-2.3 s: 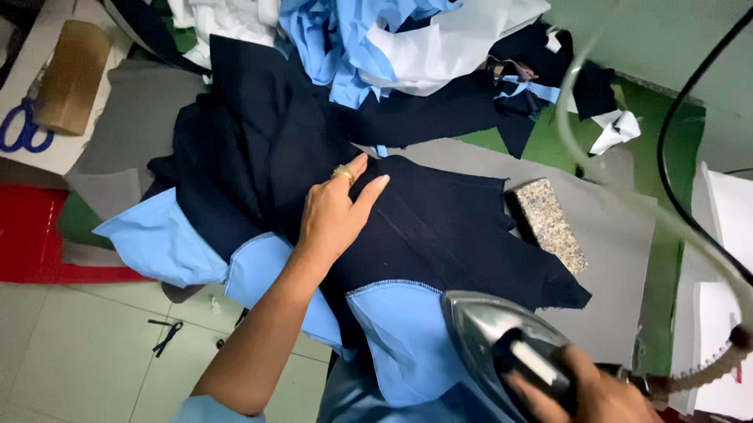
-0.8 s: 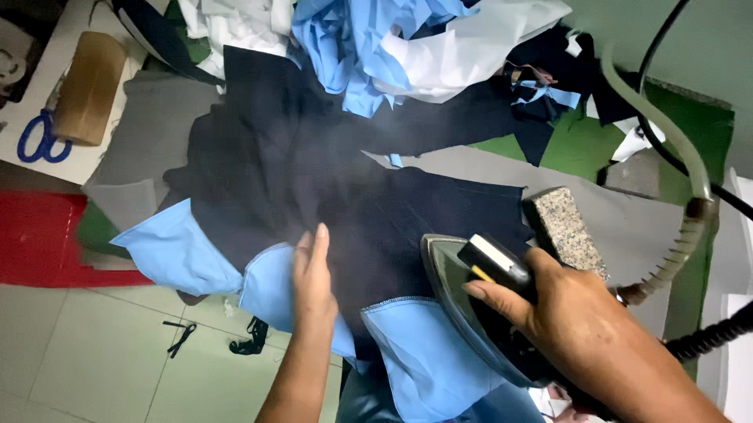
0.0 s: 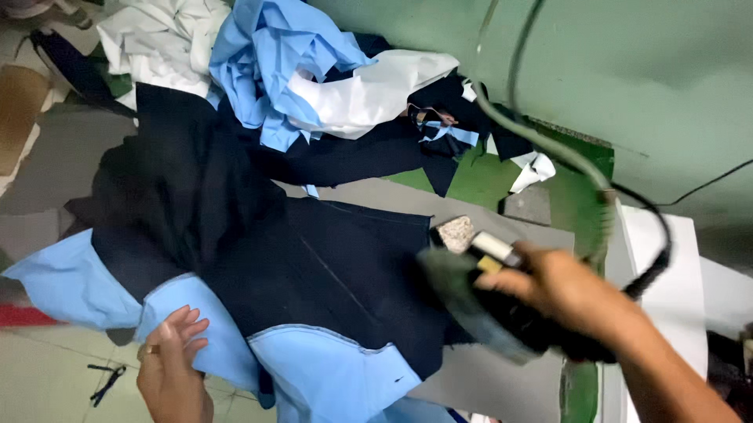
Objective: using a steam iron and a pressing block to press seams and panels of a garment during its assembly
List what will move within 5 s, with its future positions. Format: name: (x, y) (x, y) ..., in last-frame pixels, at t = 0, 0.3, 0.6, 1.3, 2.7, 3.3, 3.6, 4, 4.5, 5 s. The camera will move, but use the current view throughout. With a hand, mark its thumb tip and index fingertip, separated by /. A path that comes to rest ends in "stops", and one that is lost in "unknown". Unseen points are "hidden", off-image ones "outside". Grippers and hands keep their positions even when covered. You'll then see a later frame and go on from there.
steam iron: (500, 300) (554, 208) (541, 198) (530, 210) stops
speckled granite pressing block: (455, 235) (455, 235) (455, 235) (467, 291) (362, 201) (486, 273) (491, 279) stops
navy garment with light blue pockets: (247, 253) (247, 253) (247, 253) (247, 253) (247, 253) (255, 274) (276, 265) (276, 259) (279, 256) (253, 253)
left hand: (161, 326)/(184, 312) (183, 343)/(202, 325) (187, 347)/(206, 328) (273, 244)/(261, 211) (246, 202)/(246, 214) (244, 214)/(236, 210) (229, 185)/(218, 181) (244, 135)/(227, 132) (234, 292)/(246, 285) (106, 236)/(103, 243)
right hand: (478, 291)/(500, 279) (551, 164)/(566, 187) (539, 165)/(562, 177) (456, 314)/(470, 243) (343, 221)/(349, 168) (462, 300)/(466, 260) (506, 320)/(506, 327) (458, 281)/(463, 250) (460, 367)/(445, 368) (410, 325)/(423, 299)

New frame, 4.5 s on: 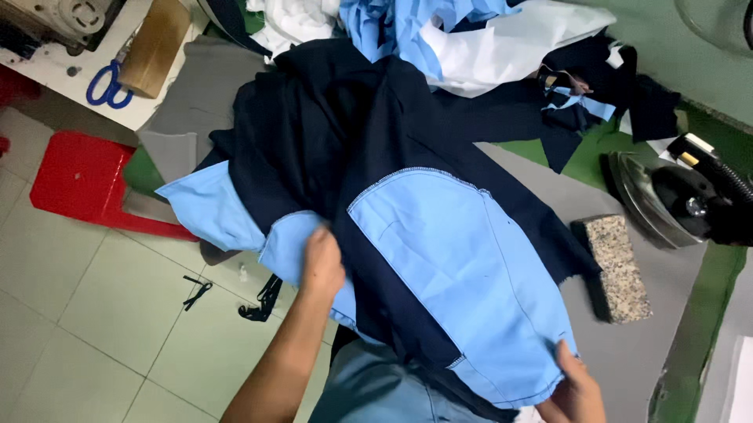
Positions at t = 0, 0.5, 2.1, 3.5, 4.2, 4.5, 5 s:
steam iron: (665, 197) (665, 197) (665, 197) (520, 320) (354, 170) (378, 196) (504, 337)
navy garment with light blue pockets: (376, 206) (365, 195) (377, 209) (332, 216) stops
left hand: (340, 230)/(349, 226) (269, 152)/(256, 160) (482, 407)/(483, 378) (412, 186)/(416, 152) (559, 384)/(560, 305) outside/(549, 356) (392, 189)/(376, 153)
right hand: (558, 345)/(534, 343) (527, 290)/(540, 268) (601, 252)/(600, 271) (513, 339)/(549, 290) (293, 124)/(353, 128) (314, 152)/(376, 160) (489, 356)/(525, 318)

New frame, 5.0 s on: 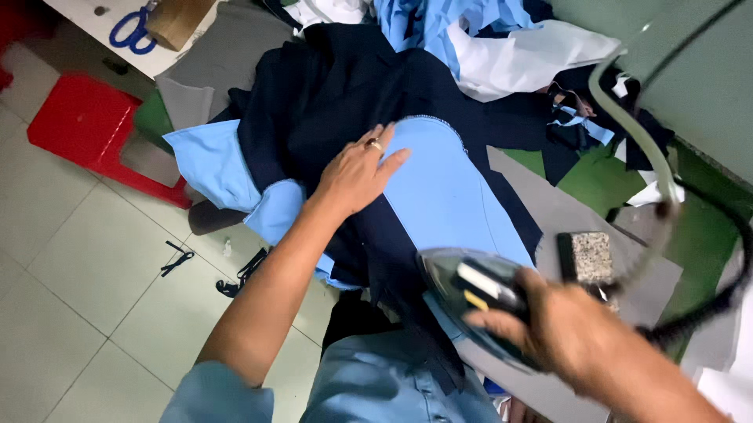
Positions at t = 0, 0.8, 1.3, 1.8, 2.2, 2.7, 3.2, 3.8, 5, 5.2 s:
steam iron: (488, 303) (512, 242) (393, 130) (463, 260) (522, 340) (696, 324) (671, 222) (678, 224) (625, 249) (524, 273)
navy garment with light blue pockets: (359, 188) (359, 188) (359, 188) (353, 182) (372, 188) (361, 179) (372, 190) (380, 195) (376, 189) (376, 189)
left hand: (402, 156)/(392, 124) (363, 133)/(359, 116) (401, 324)/(398, 316) (367, 301)/(369, 322) (386, 298)/(401, 326) (396, 306)/(394, 320) (410, 307)/(399, 330) (420, 327)/(402, 352) (448, 229)/(437, 177) (417, 199)/(408, 158)
right hand: (472, 317)/(509, 293) (506, 210)/(540, 232) (343, 86)/(406, 102) (433, 251)/(475, 254) (507, 390)/(544, 363) (679, 294)/(696, 299) (682, 176)/(698, 210) (543, 292)/(544, 260) (650, 216)/(668, 229) (533, 284)/(563, 253)

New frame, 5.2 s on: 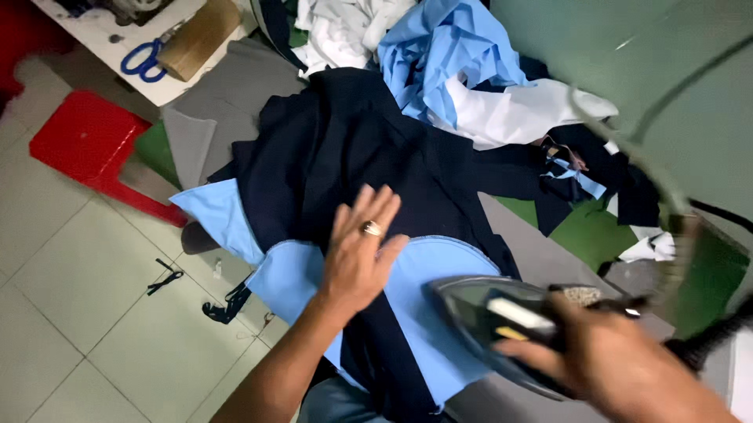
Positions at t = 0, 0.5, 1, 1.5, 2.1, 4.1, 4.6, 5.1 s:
steam iron: (512, 329) (443, 257) (348, 224) (419, 312) (404, 276) hidden (655, 262) (655, 262)
navy garment with light blue pockets: (365, 229) (341, 219) (345, 217) (345, 217) (345, 217) (390, 229) (370, 226) (420, 200)
left hand: (407, 246)/(401, 203) (328, 220)/(323, 233) (464, 412)/(475, 381) outside (315, 290)/(307, 243) (340, 226)/(342, 214) (327, 215)/(328, 211) (416, 13)/(393, 23)
right hand: (520, 341)/(552, 309) (442, 247)/(483, 259) (306, 205)/(364, 203) (397, 327)/(422, 292) (386, 290)/(444, 272) unknown

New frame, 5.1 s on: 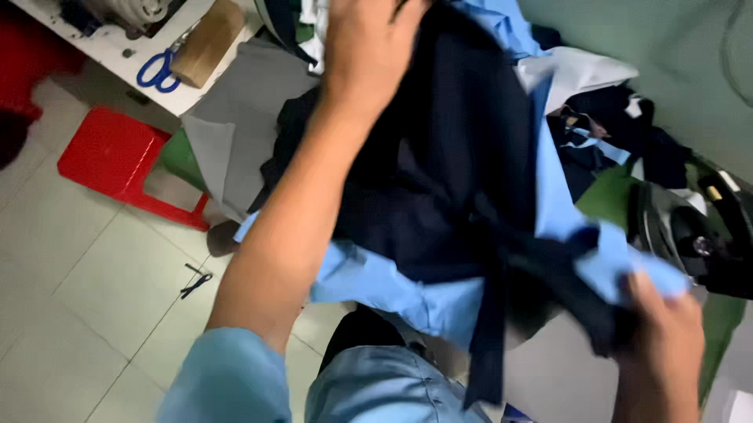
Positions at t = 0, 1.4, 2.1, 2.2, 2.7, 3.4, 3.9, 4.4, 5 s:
navy garment with light blue pockets: (435, 194) (389, 189) outside (275, 3) (393, 175) (414, 209) (421, 191) (412, 200) (426, 225)
left hand: (419, 13)/(397, 24) (321, 273)/(326, 261) unknown
right hand: (623, 291)/(618, 292) (498, 254)/(493, 251) outside outside (552, 185)/(564, 187) (553, 248)/(553, 227) (524, 249)/(531, 255) (569, 278)/(543, 304) (561, 261)/(551, 267)

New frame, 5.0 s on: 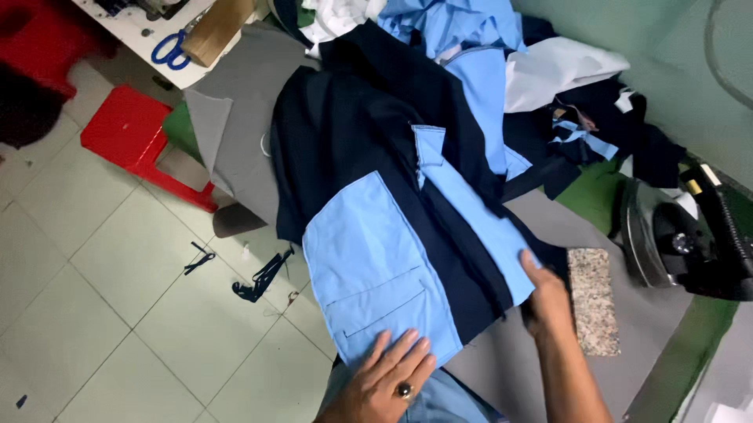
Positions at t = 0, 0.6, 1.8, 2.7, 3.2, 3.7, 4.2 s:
navy garment with light blue pockets: (394, 200) (402, 197) (394, 176) stops
left hand: (420, 374)/(433, 359) (360, 136)/(356, 159) (432, 245)/(429, 255) (443, 236)/(447, 210) (436, 216)/(440, 190) (407, 176)/(410, 152) (415, 167)/(420, 160)
right hand: (532, 248)/(524, 255) (532, 251)/(514, 248) (487, 282)/(490, 274) (449, 261)/(463, 243) (429, 241)/(444, 214) (434, 245)/(449, 212) (443, 264)/(454, 225)

